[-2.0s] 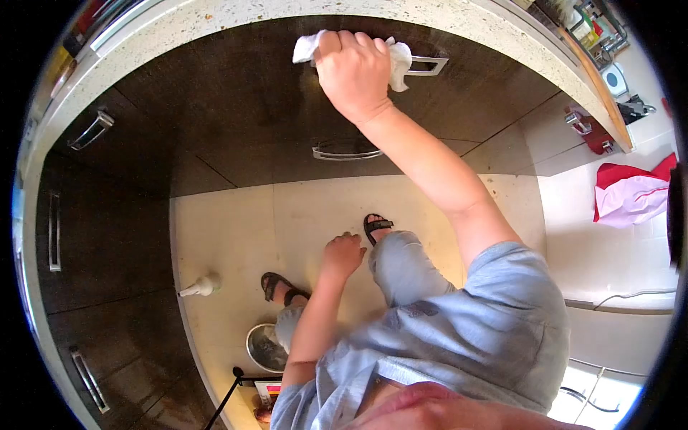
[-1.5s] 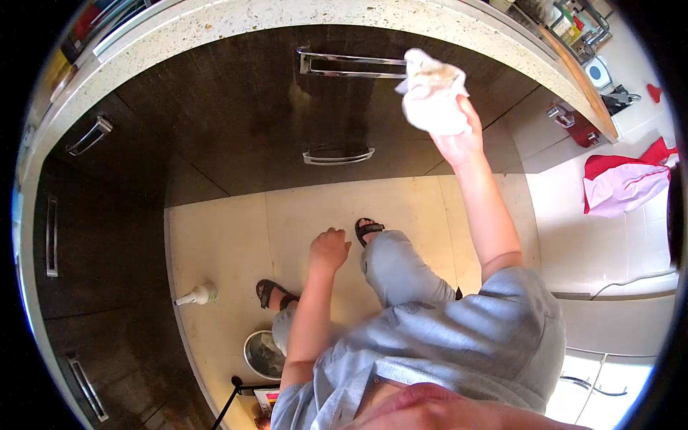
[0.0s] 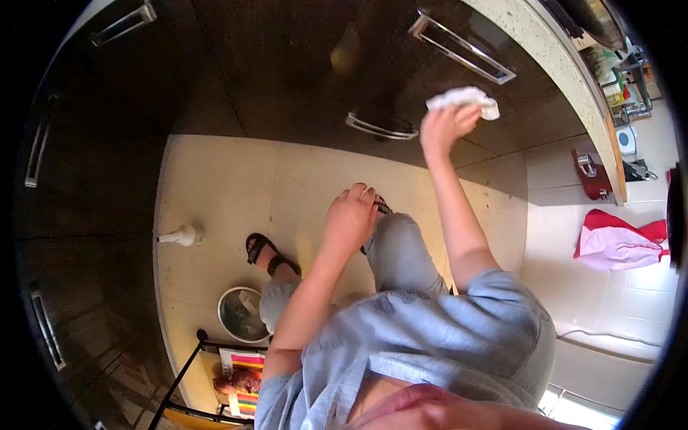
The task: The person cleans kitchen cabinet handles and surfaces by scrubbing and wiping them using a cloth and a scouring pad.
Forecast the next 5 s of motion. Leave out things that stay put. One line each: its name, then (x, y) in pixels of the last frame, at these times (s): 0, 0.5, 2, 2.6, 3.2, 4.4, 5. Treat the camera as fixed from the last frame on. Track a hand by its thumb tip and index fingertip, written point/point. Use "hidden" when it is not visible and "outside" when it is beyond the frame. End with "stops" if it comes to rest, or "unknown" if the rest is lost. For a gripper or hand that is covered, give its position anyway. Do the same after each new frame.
white cloth: (464, 101) (442, 133) (377, 132) (347, 118) (344, 119) (369, 127) (385, 139)
left hand: (373, 212)/(372, 195) (370, 215)/(367, 204) (371, 217)/(370, 212) (366, 218)/(363, 215) (376, 208)/(370, 201) (362, 172)/(355, 160) (351, 117)/(343, 116)
right hand: (436, 103)/(460, 96) (441, 149)/(438, 138) (382, 134)/(380, 128) (357, 124)/(351, 116) (353, 123)/(350, 115) (377, 125)/(376, 122) (392, 132)/(388, 131)

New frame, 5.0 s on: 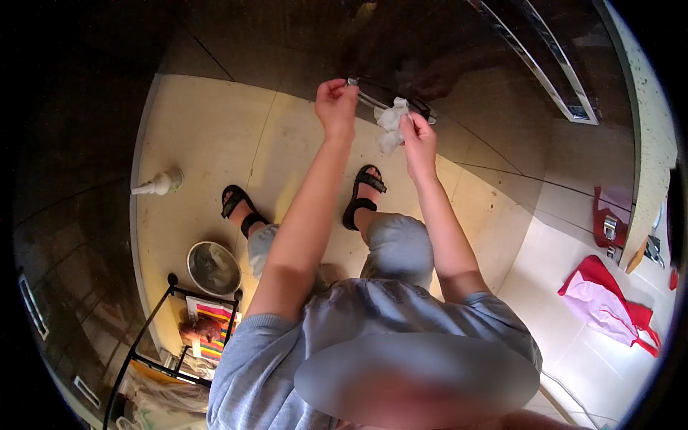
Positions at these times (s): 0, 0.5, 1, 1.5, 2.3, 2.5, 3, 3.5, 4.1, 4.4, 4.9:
white cloth: (391, 123) (382, 121) (380, 118) (382, 115) (388, 111) (389, 109) (361, 120) (378, 125) (382, 137) stops
steel wool scouring pad: (205, 261) (205, 261) (205, 261) (204, 268) (205, 274) (198, 274) (192, 264) (374, 170) (348, 97) (344, 89) (342, 89)
left hand: (353, 85)/(344, 82) (266, 91)/(274, 89) (217, 268)/(219, 271) (210, 267)/(205, 269) (215, 276)/(207, 273) (198, 276)/(193, 272) (194, 263)/(185, 255) (365, 170)/(367, 132) (348, 84)/(341, 85) (359, 83)/(342, 76) (345, 74)/(323, 70)
right hand: (403, 117)/(399, 113) (393, 118)/(391, 111) (385, 107)/(387, 100) (383, 103)/(386, 98) (390, 99)/(392, 97) (395, 98)/(397, 96) (371, 115)/(369, 110) (385, 142)/(362, 135) (394, 127)/(387, 125) stops

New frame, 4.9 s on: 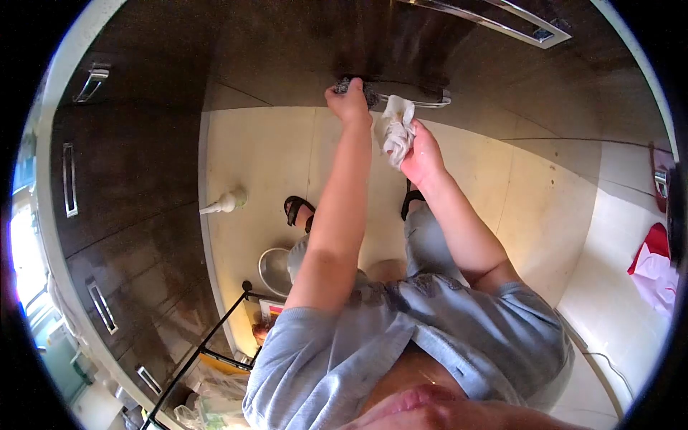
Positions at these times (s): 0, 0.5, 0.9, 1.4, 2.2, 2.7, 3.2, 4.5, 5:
white cloth: (396, 129) (400, 132) (401, 131) (398, 134) (387, 134) (379, 118) hidden (368, 162) (366, 165)
steel wool scouring pad: (357, 92) (355, 91) (360, 92) (356, 91) (344, 137) (396, 143) (493, 134) (453, 107) (463, 113)
left hand: (354, 78)/(336, 81) (357, 76)/(337, 80) (366, 83)/(344, 80) (358, 79)/(340, 81) (333, 123)/(352, 119) (363, 120)/(381, 122) (386, 144)/(394, 139) (351, 145)/(360, 137) (348, 151)/(356, 142)
right hand: (407, 117)/(398, 117) (414, 119)/(403, 115) (413, 120)/(401, 117) (412, 121)/(401, 120) (391, 126)/(382, 127) (388, 146)/(401, 127) (488, 135)/(494, 124) (458, 123)/(448, 106) (462, 122)/(454, 108)

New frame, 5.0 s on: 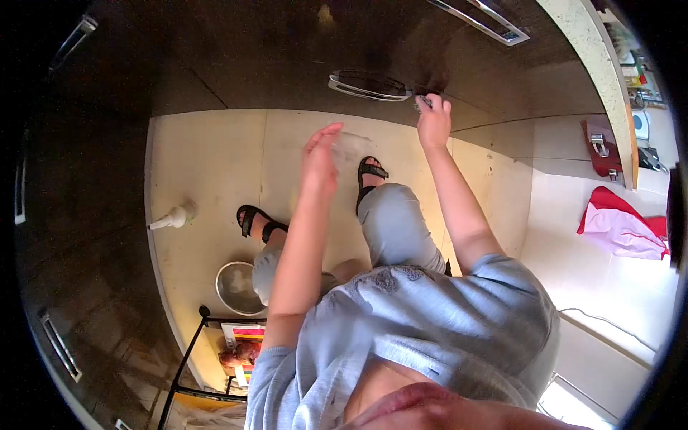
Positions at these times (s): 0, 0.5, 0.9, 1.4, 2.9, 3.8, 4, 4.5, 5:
white cloth: (348, 145) (345, 144) (344, 143) (343, 143) (355, 108) (402, 89) (444, 109) (346, 87) (332, 88)
steel wool scouring pad: (424, 102) (417, 99) (413, 97) (415, 100) (342, 151) (332, 155) (328, 161) (339, 154) (330, 160)
left hand: (331, 132)/(338, 124) (326, 132)/(333, 123) (324, 130)/(331, 121) (321, 132)/(328, 123) (346, 135)/(347, 132) (338, 143)/(337, 139) (335, 146)/(334, 141) (344, 142)/(346, 138) (332, 149)/(336, 142)
right hand: (423, 110)/(416, 98) (417, 106)/(410, 93) (414, 107)/(409, 95) (414, 108)/(409, 94) (359, 104)/(364, 98) (404, 99)/(405, 93) (444, 116)/(444, 112) (354, 93)/(351, 87) (342, 96)/(343, 96)

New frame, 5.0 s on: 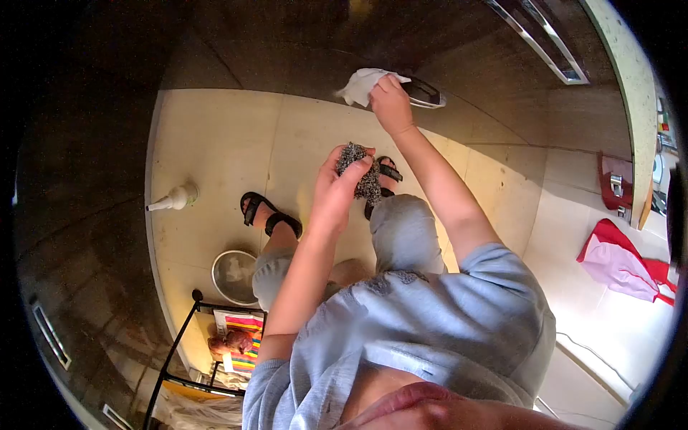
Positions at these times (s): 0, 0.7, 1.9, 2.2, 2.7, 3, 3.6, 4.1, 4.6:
white cloth: (364, 85) (375, 88) (406, 170) (411, 166) (412, 156) (415, 156) (399, 151) stops
steel wool scouring pad: (359, 171) (344, 152) (360, 76) (355, 82) (358, 82) (359, 93) (359, 87) stops
left hand: (363, 159)/(368, 150) (343, 138)/(336, 132) (370, 73)/(361, 74) (354, 67)/(341, 68) (364, 67)/(349, 69) (347, 74)/(353, 76) (363, 69)/(348, 71) (357, 70)/(343, 71) (352, 69)/(341, 72)
right hand: (374, 96)/(375, 96) (380, 101)/(379, 99) (417, 178)/(418, 176) (421, 170)/(423, 169) (425, 160)/(423, 159) (426, 162)/(426, 158) (411, 156)/(410, 152) (417, 160)/(418, 158) (416, 160)/(407, 152)

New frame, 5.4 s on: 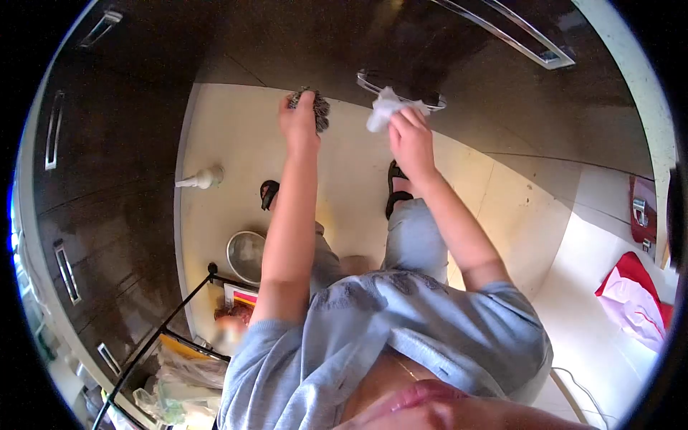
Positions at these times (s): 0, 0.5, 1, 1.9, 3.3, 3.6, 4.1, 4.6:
white cloth: (388, 109) (368, 88) (386, 104) (341, 86) (379, 92) (382, 87) (382, 94) (408, 119)
steel wool scouring pad: (312, 109) (313, 113) (257, 143) (278, 139) (289, 145) (283, 145) (245, 166) hidden
left hand: (310, 97)/(303, 97) (313, 96)/(305, 94) (245, 125)/(246, 122) (263, 122)/(267, 120) (279, 125)/(282, 122) (273, 127)/(277, 123) (251, 161)/(246, 151) (241, 225)/(232, 220)
right hand: (393, 124)/(390, 120) (391, 103)/(384, 92) (392, 115)/(385, 109) (362, 108)/(360, 97) (393, 88)/(391, 85) (394, 82)/(392, 82) (396, 91)/(403, 89) (426, 123)/(423, 121)

